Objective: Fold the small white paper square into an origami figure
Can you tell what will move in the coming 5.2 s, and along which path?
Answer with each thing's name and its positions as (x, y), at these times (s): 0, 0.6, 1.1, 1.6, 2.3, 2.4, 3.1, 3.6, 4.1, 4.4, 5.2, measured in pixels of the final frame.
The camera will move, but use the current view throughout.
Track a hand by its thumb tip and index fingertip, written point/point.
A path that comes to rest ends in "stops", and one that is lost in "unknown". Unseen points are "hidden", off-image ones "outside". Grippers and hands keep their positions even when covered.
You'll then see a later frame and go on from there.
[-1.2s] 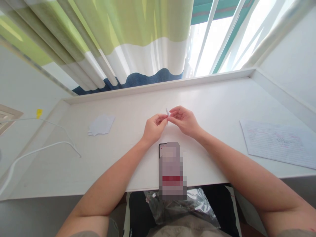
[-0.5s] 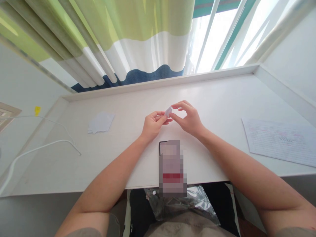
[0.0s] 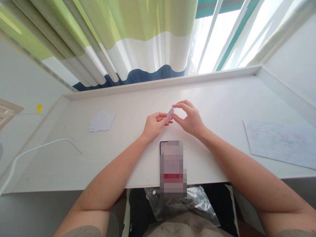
small white origami paper figure: (170, 114) (170, 114) (169, 116) (168, 113) (169, 114) (169, 114) (169, 114) (171, 116) (173, 123) (174, 125) (172, 123)
left hand: (175, 116)/(170, 117) (174, 114)/(169, 117) (173, 114)/(169, 115) (169, 112)/(168, 113) (172, 114)/(167, 114) (172, 114)/(168, 115) (173, 113)/(169, 119) (174, 116)/(171, 119) (177, 124)/(172, 126) (176, 127)/(172, 128) (175, 125)/(170, 126)
right hand: (173, 114)/(171, 109) (171, 115)/(171, 111) (170, 117)/(166, 113) (173, 117)/(167, 117) (168, 115)/(170, 116) (169, 115)/(172, 117) (169, 115)/(172, 118) (173, 112)/(170, 110) (174, 118)/(176, 119) (175, 122)/(177, 121) (175, 118)/(176, 119)

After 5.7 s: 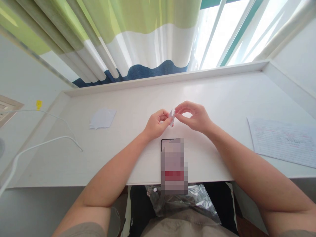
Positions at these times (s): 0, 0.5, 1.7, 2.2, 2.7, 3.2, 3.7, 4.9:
right hand: (174, 115)/(175, 113) (173, 115)/(176, 115) (175, 114)/(177, 115) (175, 114)/(178, 116) (175, 114)/(182, 112) (177, 110)/(176, 109) (177, 113)/(174, 115) (178, 112)/(179, 116)

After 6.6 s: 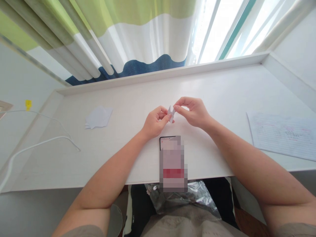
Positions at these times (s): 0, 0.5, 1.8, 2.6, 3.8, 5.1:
small white origami paper figure: (171, 115) (171, 114) (168, 109) (169, 110) (177, 107) (276, 78)
left hand: (174, 115)/(168, 117) (174, 114)/(168, 117) (169, 108)/(166, 110) (169, 106)/(166, 110) (175, 108)/(172, 96) (266, 71)/(268, 65)
right hand: (173, 108)/(174, 111) (171, 109)/(172, 110) (169, 111)/(173, 111) (170, 110)/(171, 116) (182, 106)/(183, 109) (280, 81)/(284, 82)

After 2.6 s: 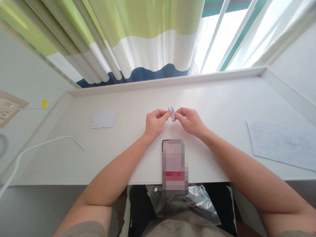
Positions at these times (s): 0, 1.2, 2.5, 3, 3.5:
small white origami paper figure: (172, 115) (180, 112) (274, 90) (270, 90) (270, 90)
left hand: (173, 111)/(169, 114) (178, 113)/(175, 102) (265, 84)/(266, 78) (161, 103)/(160, 102) (154, 115)/(155, 113)
right hand: (174, 115)/(175, 121) (185, 112)/(186, 114) (278, 93)/(281, 94) (193, 112)/(192, 114) (168, 144)/(167, 135)

